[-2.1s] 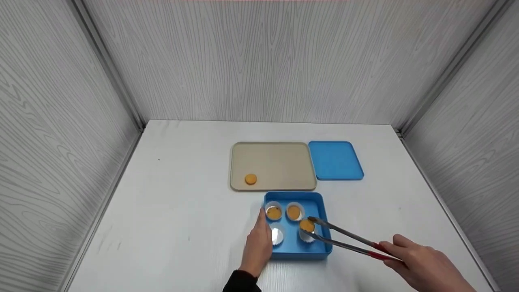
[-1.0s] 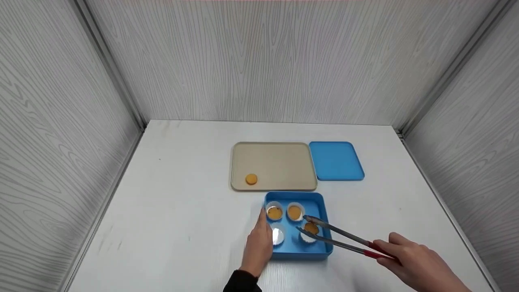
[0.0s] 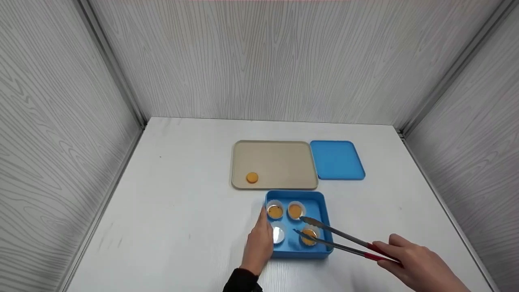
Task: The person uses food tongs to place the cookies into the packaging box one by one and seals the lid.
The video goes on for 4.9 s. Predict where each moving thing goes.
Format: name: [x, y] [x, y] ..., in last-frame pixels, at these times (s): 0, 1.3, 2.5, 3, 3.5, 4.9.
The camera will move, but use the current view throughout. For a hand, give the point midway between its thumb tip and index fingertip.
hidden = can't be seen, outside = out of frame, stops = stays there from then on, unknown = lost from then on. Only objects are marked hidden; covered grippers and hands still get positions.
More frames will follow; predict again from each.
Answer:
metal tongs with red handles: [355, 246] [344, 198] [300, 180] [290, 182] [287, 183] [296, 182]
right hand: [370, 253] [360, 206] [314, 184] [302, 185] [297, 186] [308, 186]

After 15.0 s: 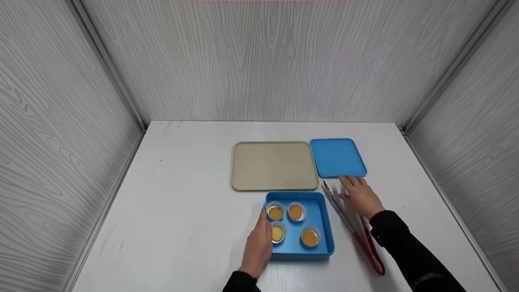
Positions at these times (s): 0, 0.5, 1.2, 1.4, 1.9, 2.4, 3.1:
right hand: [337, 182] [331, 177] [331, 177] [332, 178] [332, 176] [334, 170] [339, 161]

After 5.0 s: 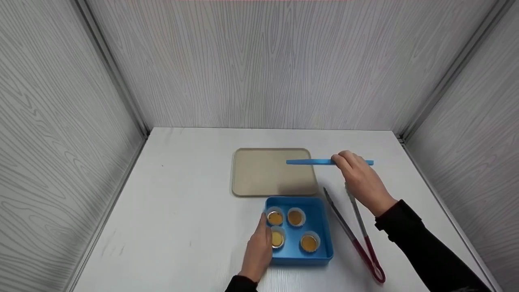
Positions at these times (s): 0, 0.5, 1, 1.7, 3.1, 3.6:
blue square box lid: [329, 162] [327, 169] [327, 176] [326, 180] [310, 186] [310, 184]
left hand: [263, 215] [264, 215] [264, 214] [261, 206] [272, 183] [271, 183]
right hand: [333, 159] [330, 165] [330, 172] [329, 175] [317, 178] [334, 166]

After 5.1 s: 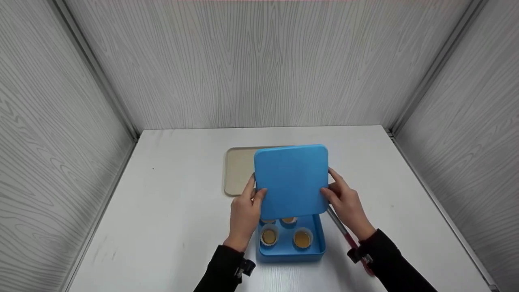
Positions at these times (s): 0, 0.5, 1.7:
blue square box lid: [292, 182] [290, 196] [291, 217]
left hand: [256, 178] [257, 187] [260, 208]
right hand: [321, 175] [315, 188] [312, 207]

